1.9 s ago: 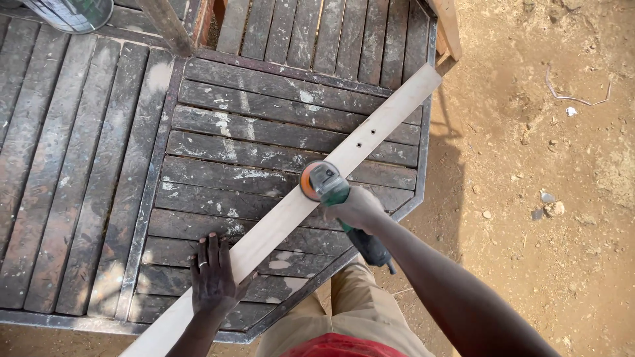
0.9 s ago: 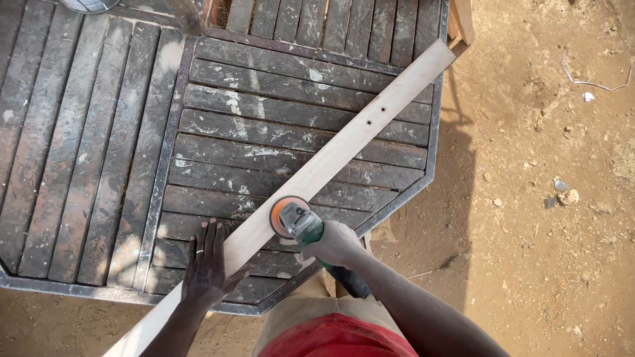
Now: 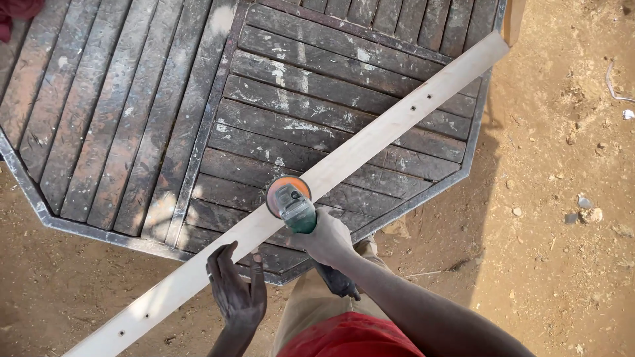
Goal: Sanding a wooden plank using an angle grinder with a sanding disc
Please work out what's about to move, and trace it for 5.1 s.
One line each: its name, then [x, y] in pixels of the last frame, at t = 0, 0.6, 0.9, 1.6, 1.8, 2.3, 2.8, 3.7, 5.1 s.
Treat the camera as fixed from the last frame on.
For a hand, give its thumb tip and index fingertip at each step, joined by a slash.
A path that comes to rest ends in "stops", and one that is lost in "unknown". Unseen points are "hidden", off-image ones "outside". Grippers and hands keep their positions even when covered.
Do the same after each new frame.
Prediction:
green angle grinder with sanding disc: [308, 228] [302, 215] [268, 240] [281, 252] [335, 214] [245, 280] [319, 216] [343, 201] [233, 306]
long pale wooden plank: [278, 210] [278, 210] [278, 210] [290, 207] [289, 207] [291, 209] [287, 213] [288, 209] [293, 199]
left hand: [260, 259]/[237, 244] [317, 244]/[291, 227] [286, 267]/[258, 247] [288, 269]/[267, 252] [342, 235]/[320, 209] [265, 293]/[241, 284] [328, 235]/[306, 221] [351, 220]/[328, 208] [258, 317]/[234, 314]
right hand: [287, 244]/[308, 230] [284, 237]/[302, 224] [366, 182]/[365, 179] [406, 124]/[439, 75] [405, 125]/[439, 75] [406, 125]/[440, 74] [403, 124]/[433, 89] [409, 116]/[436, 95] [408, 123]/[434, 107]

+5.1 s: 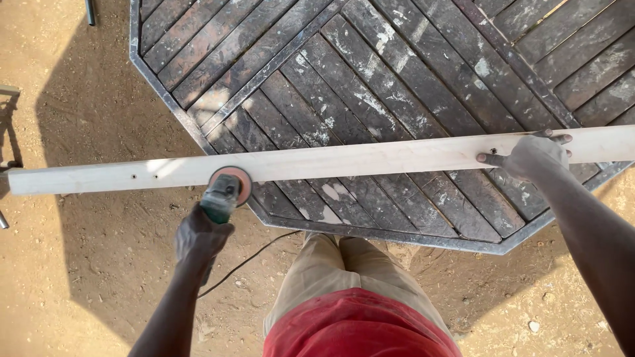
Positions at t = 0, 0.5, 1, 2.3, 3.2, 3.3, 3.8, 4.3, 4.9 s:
green angle grinder with sanding disc: [216, 208] [282, 203] [240, 192] [271, 197] [210, 211] [160, 221] [247, 209] [93, 213] [201, 183]
left hand: [228, 231]/[214, 215] [287, 227]/[274, 203] [247, 214]/[237, 198] [277, 222]/[265, 203] [218, 231]/[208, 220] [175, 237]/[165, 227] [244, 225]/[232, 201] [107, 227]/[100, 219] [205, 207]/[193, 193]
right hand: [482, 160]/[523, 162] [476, 157]/[528, 167] [477, 158]/[531, 176] [477, 163]/[530, 179] [475, 158]/[522, 152] [448, 153]/[489, 123] [386, 158]/[443, 166] [391, 161]/[448, 163] [392, 158]/[444, 168]

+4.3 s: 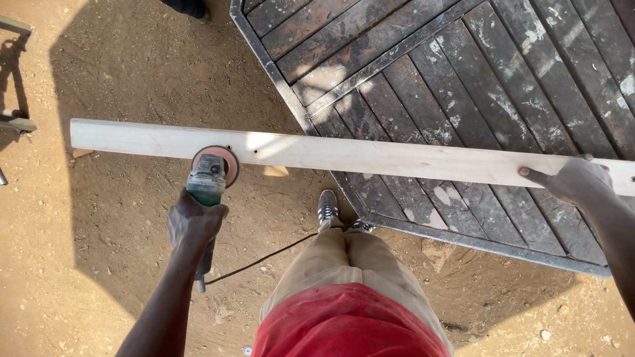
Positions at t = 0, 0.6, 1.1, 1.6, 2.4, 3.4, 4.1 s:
green angle grinder with sanding disc: [205, 194] [320, 171] [301, 177] [257, 186] [228, 176] [108, 178] [117, 170]
long pale wooden plank: [437, 163] [438, 159] [439, 161] [436, 155] [398, 157] [395, 157] [400, 164]
left hand: [224, 212]/[207, 200] [325, 199]/[307, 181] [305, 199]/[287, 185] [262, 209]/[250, 192] [216, 193]/[208, 163] [109, 199]/[102, 185] [111, 193]/[106, 178]
right hand: [517, 169]/[573, 177] [515, 166]/[563, 182] [514, 166]/[565, 189] [523, 165]/[568, 184] [387, 153]/[436, 179] [395, 158]/[433, 172] [407, 164]/[442, 173]

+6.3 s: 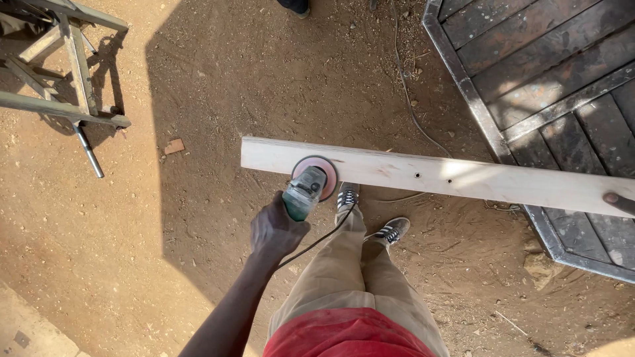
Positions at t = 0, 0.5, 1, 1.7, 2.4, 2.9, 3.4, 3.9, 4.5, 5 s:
green angle grinder with sanding disc: [300, 199] [291, 201] [225, 195] [213, 184] [211, 205] [258, 225] [228, 195] [328, 211] [492, 309] [521, 328]
long pale wooden plank: hidden hidden [560, 181] [554, 177] [561, 177] [581, 183] [579, 181] [621, 184] stops
left hand: [302, 228]/[289, 207] [290, 227]/[277, 209] [232, 219]/[214, 206] [224, 205]/[210, 195] [224, 229]/[210, 218] [271, 245]/[253, 235] [249, 207]/[231, 201] [330, 238]/[314, 221] [329, 197]/[326, 162] [351, 237]/[377, 198]

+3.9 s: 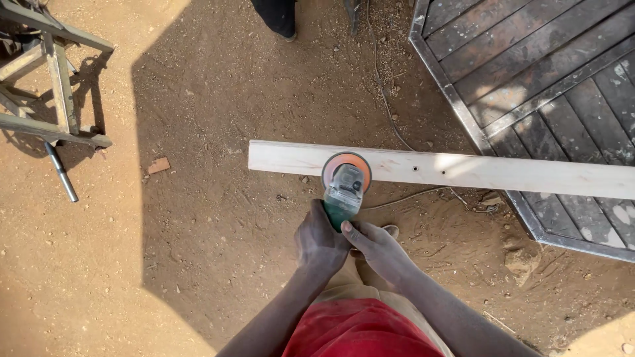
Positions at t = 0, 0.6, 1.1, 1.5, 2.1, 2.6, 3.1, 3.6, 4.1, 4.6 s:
green angle grinder with sanding disc: [341, 204] [498, 283] [524, 300] [480, 237] [339, 228] [402, 224] [411, 227] [370, 230] [555, 240] [551, 292]
long pale wooden plank: [561, 177] [561, 177] [561, 177] [594, 182] [560, 184] [585, 183] [582, 183] [563, 180] [575, 178] [567, 172]
left hand: [346, 228]/[328, 215] [339, 194]/[335, 161] [358, 235]/[384, 192] [305, 188]/[304, 152] [263, 148]/[261, 157] [258, 140]/[259, 155] [258, 141]/[262, 151] [258, 139]/[259, 148] [295, 159]/[255, 134] [264, 184]/[279, 135]
right hand: [340, 223]/[342, 226] [503, 265]/[498, 264] [509, 272]/[511, 279] [463, 212]/[464, 223] [315, 231]/[328, 230] [383, 218]/[389, 222] [396, 223]/[401, 222] [352, 232]/[361, 231] [542, 224]/[544, 225] [535, 282]/[537, 279]

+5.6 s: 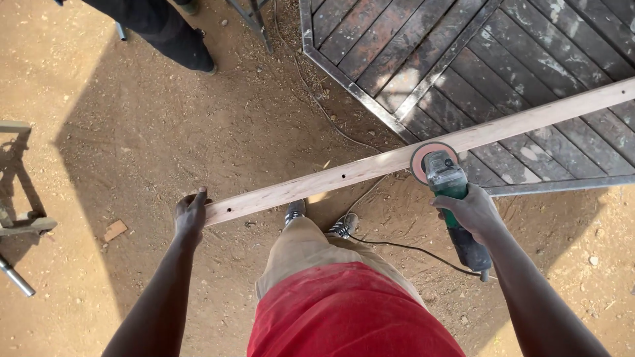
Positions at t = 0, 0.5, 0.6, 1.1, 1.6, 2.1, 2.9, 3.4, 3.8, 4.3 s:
green angle grinder with sanding disc: [452, 201] [358, 209] [322, 216] [213, 234] [368, 208] [246, 237] [329, 217] [228, 248] [340, 233] [343, 229]
long pale wooden plank: [486, 132] [459, 139] [452, 140] [442, 139] [459, 134] [447, 137] [450, 136] [444, 136] [461, 135] [451, 138]
left hand: [208, 188]/[209, 200] [177, 191]/[208, 201] [171, 191]/[208, 201] [160, 191]/[210, 199] [169, 189]/[211, 199] [163, 183]/[210, 195] [157, 190]/[206, 197] [151, 190]/[203, 196] [160, 191]/[206, 197] [201, 186]/[209, 201]
right hand: [433, 204]/[441, 200] [337, 223]/[359, 212] [299, 238]/[326, 221] [198, 257]/[228, 232] [348, 204]/[361, 206] [223, 254]/[246, 241] [305, 205]/[318, 212] [209, 269]/[233, 253] [318, 226]/[327, 231] [326, 223]/[332, 225]

